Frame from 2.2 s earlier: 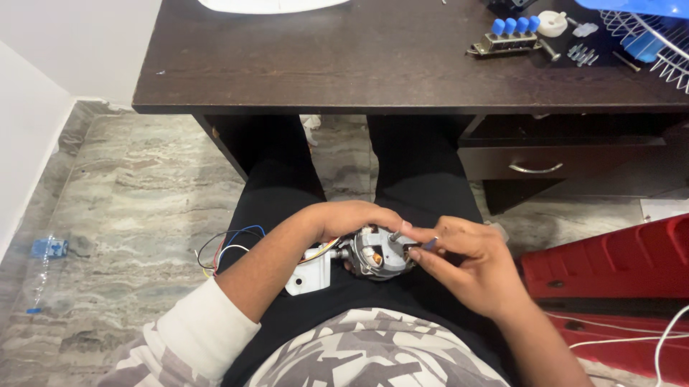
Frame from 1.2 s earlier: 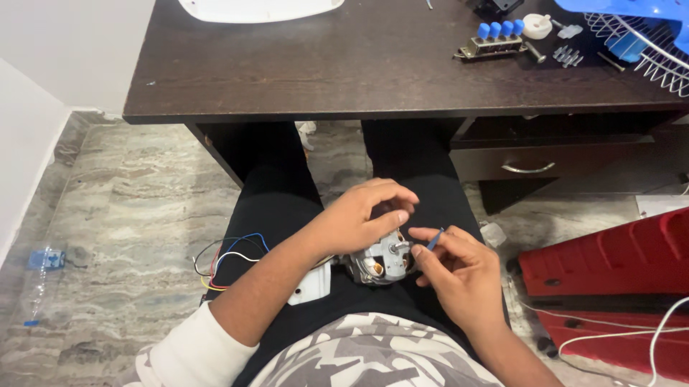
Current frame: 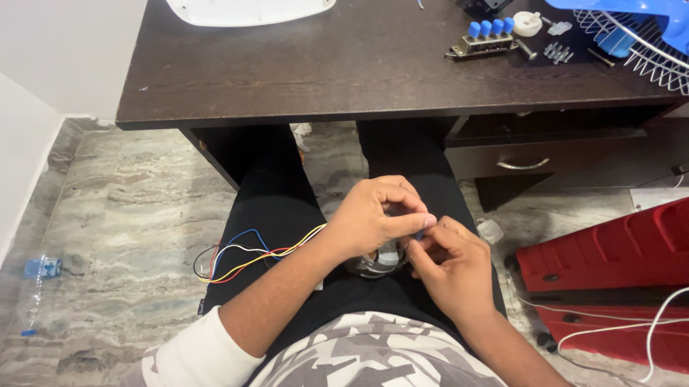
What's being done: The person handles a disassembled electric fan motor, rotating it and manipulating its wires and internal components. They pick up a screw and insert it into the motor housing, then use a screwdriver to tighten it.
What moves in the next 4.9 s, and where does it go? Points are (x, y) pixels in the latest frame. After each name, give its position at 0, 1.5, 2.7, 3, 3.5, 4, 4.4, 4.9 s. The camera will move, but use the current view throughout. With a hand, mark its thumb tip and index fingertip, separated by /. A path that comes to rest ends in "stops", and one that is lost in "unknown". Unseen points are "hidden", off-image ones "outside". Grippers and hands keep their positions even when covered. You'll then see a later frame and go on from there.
left hand: (427, 221)/(422, 222) (424, 236)/(429, 233) (419, 243)/(427, 237) (419, 242)/(431, 236) (420, 239)/(427, 231) (422, 235)/(429, 226) (420, 233)/(427, 225) (417, 232)/(421, 227)
right hand: (407, 241)/(413, 244) (418, 251)/(420, 248) (419, 250)/(412, 247) (416, 248)/(415, 244) (424, 247)/(427, 247) (424, 242)/(428, 238) (421, 240)/(424, 236) (416, 243)/(414, 243)

